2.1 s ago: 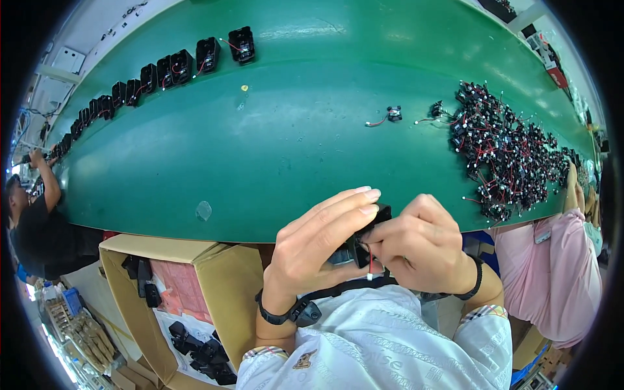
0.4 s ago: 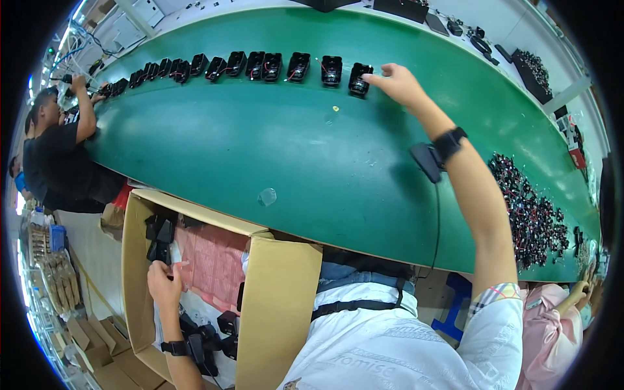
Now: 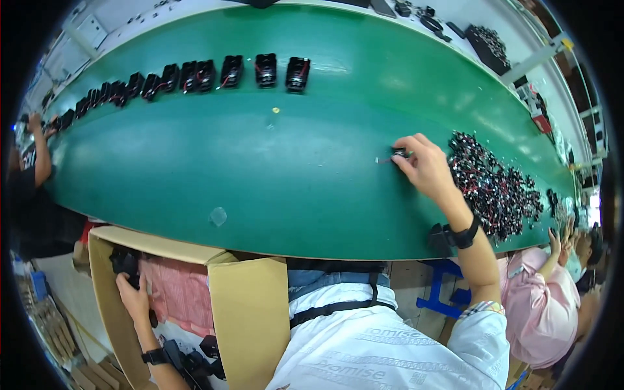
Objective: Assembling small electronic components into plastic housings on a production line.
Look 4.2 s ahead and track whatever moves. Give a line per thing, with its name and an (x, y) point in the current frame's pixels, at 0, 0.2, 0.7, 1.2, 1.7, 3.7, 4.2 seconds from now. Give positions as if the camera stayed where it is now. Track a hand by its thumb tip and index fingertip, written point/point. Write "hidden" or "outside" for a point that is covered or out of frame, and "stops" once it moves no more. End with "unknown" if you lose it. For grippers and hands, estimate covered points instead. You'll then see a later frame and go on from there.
black plastic housing: (132, 280) (154, 300) (271, 205) (396, 225) (423, 200) (382, 231) (376, 248)
small wired circuit component: (399, 154) (400, 173) (407, 210) (420, 221) (436, 212) (400, 210) (395, 230)
left hand: (142, 280)/(127, 274) (160, 302)/(142, 287) (262, 225)/(268, 170) (388, 238)/(414, 204) (423, 184)/(438, 186) (396, 217)/(396, 206) (384, 215)/(395, 237)
right hand: (396, 161)/(398, 146) (402, 174)/(402, 168) (410, 208)/(408, 207) (417, 223)/(433, 221) (431, 216)/(448, 218) (403, 207)/(409, 212) (396, 234)/(397, 219)

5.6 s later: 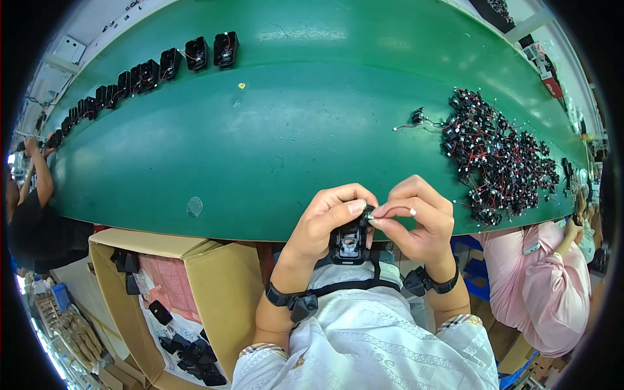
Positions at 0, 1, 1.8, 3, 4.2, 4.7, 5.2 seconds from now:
black plastic housing: (349, 239) (334, 225) (337, 205) (157, 72) (188, 45) stops
black plastic housing: (160, 312) (160, 312) (160, 312) (160, 312) (158, 308) (199, 176) (364, 117)
small wired circuit component: (369, 215) (343, 246) (344, 218) hidden hidden hidden hidden
small wired circuit component: (417, 117) (417, 117) (417, 117) hidden (410, 118) (378, 130) (409, 146)
left hand: (358, 201)/(376, 211) (299, 182)/(335, 193) (310, 202)/(339, 176) (198, 332)/(171, 318) (158, 304)/(149, 293) (205, 169)/(199, 144) (390, 92)/(380, 103)
right hand: (375, 217)/(382, 210) (348, 246)/(354, 243) (354, 222)/(353, 215) (229, 69)/(233, 51) (414, 127)/(415, 109) (394, 138)/(378, 132) (410, 154)/(408, 137)

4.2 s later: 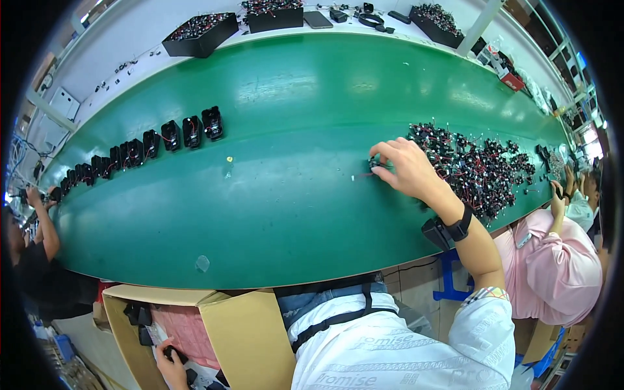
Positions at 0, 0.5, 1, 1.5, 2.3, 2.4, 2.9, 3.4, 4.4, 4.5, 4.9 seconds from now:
black plastic housing: (175, 355) (219, 232) (339, 171) (346, 234) (322, 235) (321, 239) (316, 249) (314, 251) (285, 246) (291, 250) (311, 251)
small wired circuit component: (375, 164) (350, 178) (377, 186) (361, 214) (343, 244) (338, 250) (326, 257) (334, 244) (331, 256) (335, 254) (319, 260)
left hand: (174, 351)/(164, 341) (225, 224)/(218, 206) (355, 148)/(350, 157) (356, 218)/(353, 208) (304, 227)/(320, 200) (302, 233)/(317, 202) (297, 251)/(313, 218) (288, 238)/(313, 214) (280, 271)/(298, 227) (273, 259)/(300, 226) (293, 260)/(310, 226)
right hand: (382, 170)/(380, 155) (365, 183)/(352, 181) (380, 193)/(376, 180) (366, 225)/(367, 213) (350, 245)/(353, 241) (345, 251)/(349, 246) (339, 256)/(337, 250) (345, 243)/(347, 240) (335, 257)/(341, 250) (337, 255)/(343, 248) (326, 258)/(330, 253)

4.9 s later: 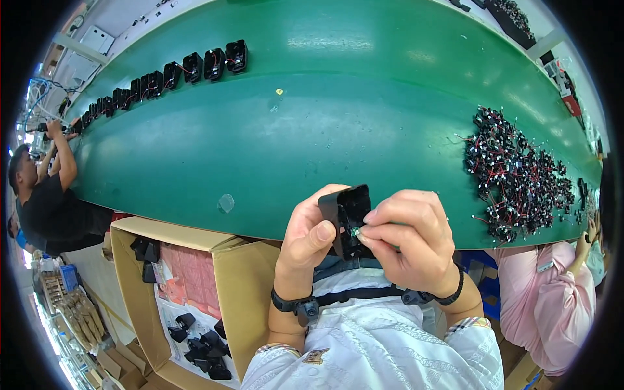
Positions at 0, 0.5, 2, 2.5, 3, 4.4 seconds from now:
black plastic housing: (348, 220) (359, 223) (309, 111) (252, 56) (226, 51) (226, 51)
black plastic housing: hidden hidden hidden hidden (155, 234) (394, 171)
small wired circuit component: (355, 233) (359, 239) (333, 131) hidden hidden hidden
small wired circuit component: hidden hidden hidden hidden (436, 182) (410, 183)
left hand: (324, 228)/(351, 188) (333, 218)/(367, 195) (285, 234)/(281, 202) (178, 275)/(161, 266) (169, 246)/(153, 233) (366, 193)/(395, 172)
right hand: (364, 232)/(371, 229) (371, 243)/(376, 238) (336, 148)/(338, 127) (282, 64)/(278, 48) (431, 189)/(431, 173) (416, 189)/(421, 179)

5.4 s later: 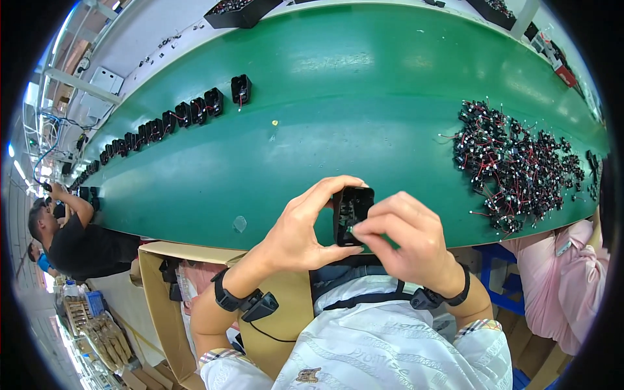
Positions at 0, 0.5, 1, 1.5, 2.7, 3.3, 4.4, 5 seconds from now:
black plastic housing: (353, 215) (342, 211) (307, 166) (265, 81) (238, 90) stops
black plastic housing: hidden hidden hidden hidden (161, 251) (331, 182) (335, 210) (326, 227)
small wired circuit component: hidden hidden hidden hidden hidden (408, 161) (360, 193) (348, 218)
clump of wired components: hidden hidden hidden hidden (419, 161) (390, 177) stops
left hand: (358, 249)/(361, 183) (348, 232)/(352, 176) (315, 212)/(273, 139) (201, 282)/(175, 268) (177, 259)/(149, 232) (329, 205)/(339, 158) (352, 200)/(359, 198) (350, 199)/(346, 223)
right hand: (364, 235)/(365, 229) (354, 224)/(352, 216) (317, 190)/(322, 165) (258, 104)/(269, 87) (435, 154)/(424, 147) (414, 168)/(410, 142) (367, 202)/(367, 186) (361, 222)/(357, 211)

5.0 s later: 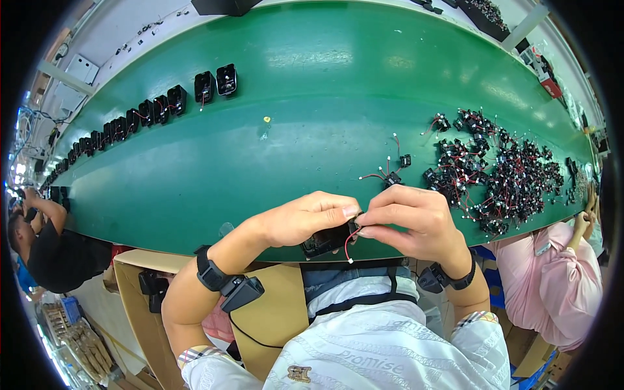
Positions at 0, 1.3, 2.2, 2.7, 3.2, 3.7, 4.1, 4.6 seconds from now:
black plastic housing: (329, 237) hidden (330, 217) (351, 239) (342, 237) (246, 52) (194, 115) (194, 115)
small wired circuit component: (354, 228) hidden (364, 227) (359, 252) hidden hidden hidden hidden
left hand: (356, 208)/(348, 232) (487, 157)/(476, 100) (358, 244)/(325, 180) (372, 275)/(346, 202) (371, 273)/(331, 188) (225, 372)/(210, 354) (181, 344)/(160, 339) (217, 339)/(190, 336)
right hand: (367, 231)/(365, 221) (497, 165)/(500, 160) (373, 229)/(372, 222) (362, 256)/(364, 245) (372, 263)/(355, 243) (270, 54)/(271, 44) (220, 88)/(204, 73) (173, 281)/(148, 286)

